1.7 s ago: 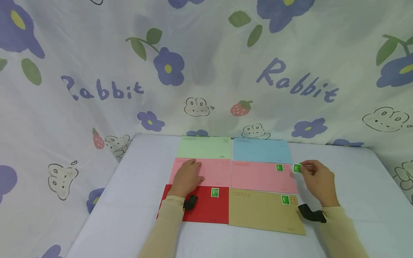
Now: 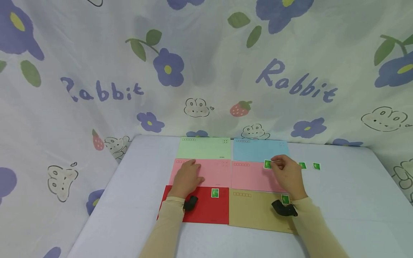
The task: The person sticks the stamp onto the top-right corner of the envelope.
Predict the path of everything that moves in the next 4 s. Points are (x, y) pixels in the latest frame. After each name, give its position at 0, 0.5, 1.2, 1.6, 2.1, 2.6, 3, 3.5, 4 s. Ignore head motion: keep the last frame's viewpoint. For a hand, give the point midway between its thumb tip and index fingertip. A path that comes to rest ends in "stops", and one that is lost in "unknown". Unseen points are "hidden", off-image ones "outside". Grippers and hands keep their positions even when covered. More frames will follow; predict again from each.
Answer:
green postage stamp: (268, 164) (260, 164) (252, 164) (247, 164) (242, 163) (236, 164) (232, 163) (227, 162) (224, 162)
right hand: (266, 162) (258, 161) (250, 161) (244, 161) (239, 161) (232, 161) (228, 160) (224, 159) (220, 159)

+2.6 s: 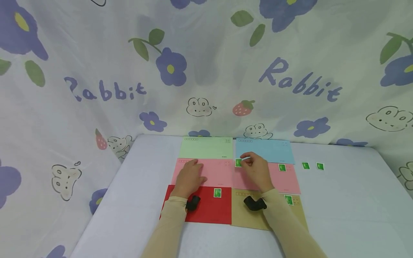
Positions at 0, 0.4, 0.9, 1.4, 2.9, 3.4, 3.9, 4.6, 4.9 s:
green postage stamp: (238, 163) (234, 163) (229, 162) (226, 162) (222, 162) stops
right hand: (235, 160) (230, 160) (226, 159) (222, 159) (217, 160) stops

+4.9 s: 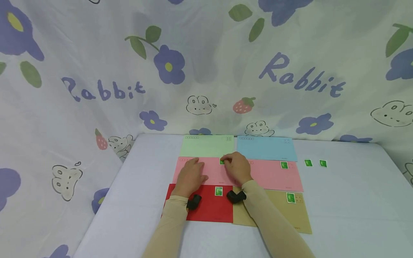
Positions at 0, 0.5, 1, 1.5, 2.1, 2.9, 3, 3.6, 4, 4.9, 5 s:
left hand: (198, 172) (198, 172) (198, 172) (198, 171) (199, 169) (203, 167) (204, 167) (210, 163) (215, 159) (230, 151) (232, 150)
right hand: (216, 160) (217, 159) (219, 157) (221, 153) (226, 149) (243, 145) (246, 145) (266, 144) (277, 144) (302, 143) (303, 143)

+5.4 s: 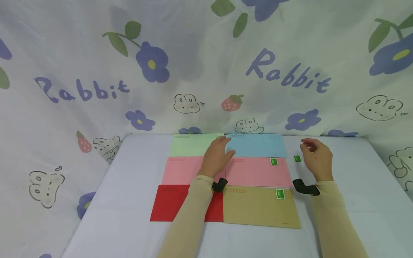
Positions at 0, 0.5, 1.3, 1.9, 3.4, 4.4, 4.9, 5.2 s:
green postage stamp: (311, 159) (311, 159) (311, 159) (311, 158) (310, 157) (307, 156) (302, 154) (300, 152)
right hand: (298, 142) (307, 143) (309, 152) (308, 156) (309, 158) (309, 152) (304, 150) (302, 148)

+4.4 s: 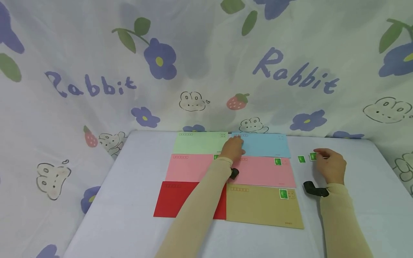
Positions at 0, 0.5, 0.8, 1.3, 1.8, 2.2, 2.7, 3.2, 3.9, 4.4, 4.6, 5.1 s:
green postage stamp: (313, 156) (308, 154) (306, 152) (301, 151) (295, 149) (290, 148) (286, 146) (282, 144) (279, 142) (277, 140) stops
right hand: (314, 153) (309, 150) (307, 149) (301, 147) (295, 146) (290, 144) (286, 143) (282, 141) (278, 139) (276, 137) stops

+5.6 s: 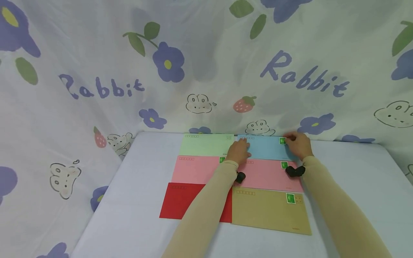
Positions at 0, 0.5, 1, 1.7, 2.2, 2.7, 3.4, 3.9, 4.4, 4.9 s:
right hand: (280, 138) (280, 138) (279, 139) (279, 139) (278, 138) (278, 139) (280, 138) (283, 138) (289, 139) (293, 142)

